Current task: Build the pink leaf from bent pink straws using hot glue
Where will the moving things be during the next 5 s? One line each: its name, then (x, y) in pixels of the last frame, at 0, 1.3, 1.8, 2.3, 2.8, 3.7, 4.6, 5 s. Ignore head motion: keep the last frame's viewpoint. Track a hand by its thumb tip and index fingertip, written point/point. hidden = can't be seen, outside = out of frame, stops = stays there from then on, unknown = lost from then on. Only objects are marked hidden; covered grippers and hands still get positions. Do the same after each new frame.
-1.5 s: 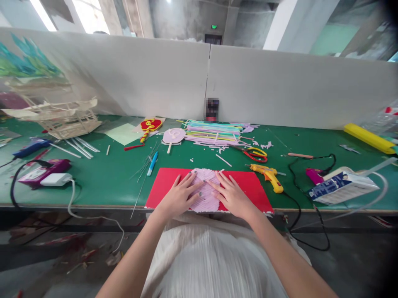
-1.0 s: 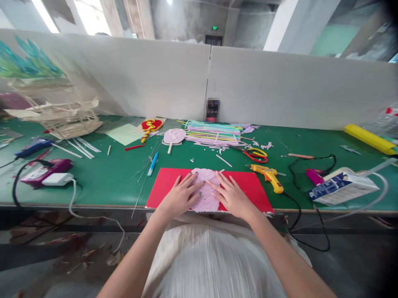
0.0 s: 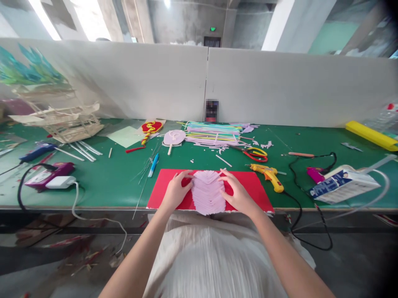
left hand: (190, 182)/(193, 173) (202, 189)/(207, 179) (202, 188)/(208, 181) (202, 189)/(208, 182) (202, 189)/(208, 181) (202, 190)/(208, 185) (201, 190)/(207, 183) (200, 188)/(205, 182)
right hand: (222, 189)/(218, 181) (217, 193)/(210, 185) stops

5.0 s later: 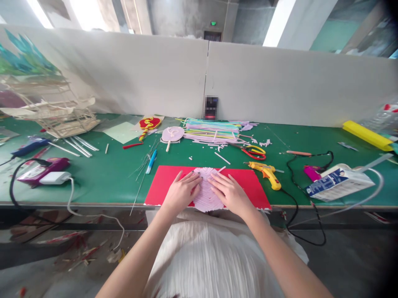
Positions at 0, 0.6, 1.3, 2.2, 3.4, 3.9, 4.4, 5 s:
left hand: (198, 185)/(203, 179) (197, 184)/(202, 180) (204, 191)/(207, 178) (191, 179)/(195, 170) (196, 184)/(199, 178) (202, 178)/(202, 164) (241, 199)/(246, 177) (191, 153)/(190, 154)

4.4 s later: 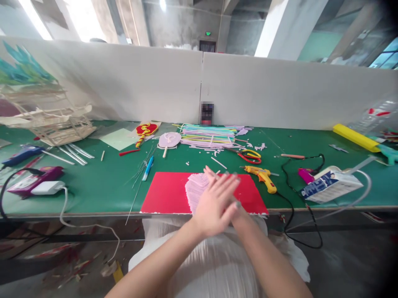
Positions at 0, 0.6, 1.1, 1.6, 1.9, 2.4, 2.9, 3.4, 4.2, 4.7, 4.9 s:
yellow hot glue gun: (263, 175) (263, 175) (262, 174) (263, 170) stops
left hand: (237, 205)/(241, 183) (187, 159)/(186, 161) (186, 166)/(182, 170) (183, 164)/(181, 168) (182, 161)/(179, 171) (194, 173)/(192, 175) (185, 166)/(184, 169) (179, 164)/(180, 165) (178, 164)/(180, 165) stops
right hand: (210, 181)/(205, 168) (225, 164)/(219, 178) (264, 177)/(271, 182) (267, 175)/(270, 182) (264, 172)/(268, 176) (211, 185)/(205, 181) (207, 190)/(199, 186) (206, 189)/(199, 186) (220, 144)/(219, 145) (232, 140)/(231, 141) (232, 147)/(232, 149)

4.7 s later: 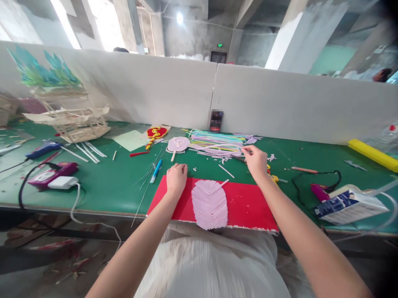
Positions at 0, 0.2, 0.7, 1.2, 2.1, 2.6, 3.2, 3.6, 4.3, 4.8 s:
long pink straw: (235, 149) (241, 152) (228, 152) (193, 160) (202, 164) (248, 180) (238, 181) (238, 180) (233, 180) (231, 180)
left hand: (186, 166)/(187, 167) (185, 166)/(187, 168) (198, 166)/(199, 164) (197, 156)/(201, 159) (200, 155)/(202, 159) (214, 185)/(215, 185) (213, 180)/(213, 179) (208, 177)/(207, 180) (215, 181)/(213, 178) (208, 178)/(206, 178)
right hand: (243, 149)/(241, 150) (243, 156)/(241, 158) (234, 157)/(232, 159) (223, 181)/(220, 181) (229, 186)/(224, 183) (230, 178)/(226, 182) (228, 180)/(224, 180) (229, 179)/(225, 181) (231, 178)/(228, 179) (230, 180)/(225, 185)

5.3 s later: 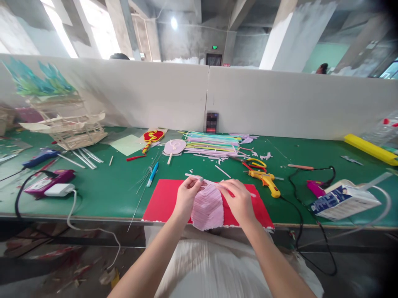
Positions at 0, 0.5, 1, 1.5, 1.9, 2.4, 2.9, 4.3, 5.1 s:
long pink straw: (221, 185) (228, 198) (239, 198) (236, 199) (235, 200) (229, 206) stops
left hand: (203, 180)/(200, 182) (185, 181)/(188, 179) (184, 196)/(189, 189) (186, 192)/(189, 185) (200, 203)/(198, 186) (192, 190)/(189, 177) (205, 201)/(201, 185) (209, 208)/(204, 191) (181, 190)/(184, 179)
right hand: (219, 188)/(216, 186) (220, 192)/(218, 192) (228, 190)/(226, 193) (225, 190)/(222, 195) (226, 191)/(224, 194) (218, 200)/(219, 206) (218, 202)/(219, 208) (219, 200)/(218, 202) (219, 201)/(220, 205)

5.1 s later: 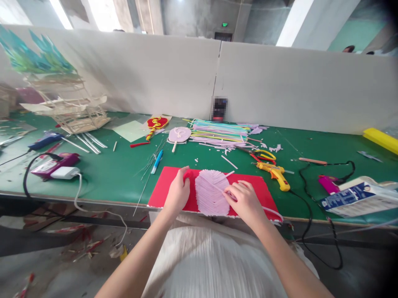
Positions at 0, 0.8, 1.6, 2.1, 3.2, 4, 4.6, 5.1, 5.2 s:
long pink straw: (236, 199) (236, 199) (236, 200) (236, 199) (239, 192) (243, 170) (237, 166) (242, 167) (242, 167)
left hand: (186, 179)/(189, 168) (207, 194)/(209, 183) (206, 194)/(208, 182) (206, 194)/(208, 182) (207, 195)/(210, 183) stops
right hand: (226, 191)/(226, 195) (226, 193)/(225, 197) (225, 193)/(225, 194) (218, 188)/(217, 188) (217, 185)/(215, 187) (215, 185)/(214, 188) (217, 185)/(212, 187) (223, 183)/(220, 183) (226, 182)/(222, 183)

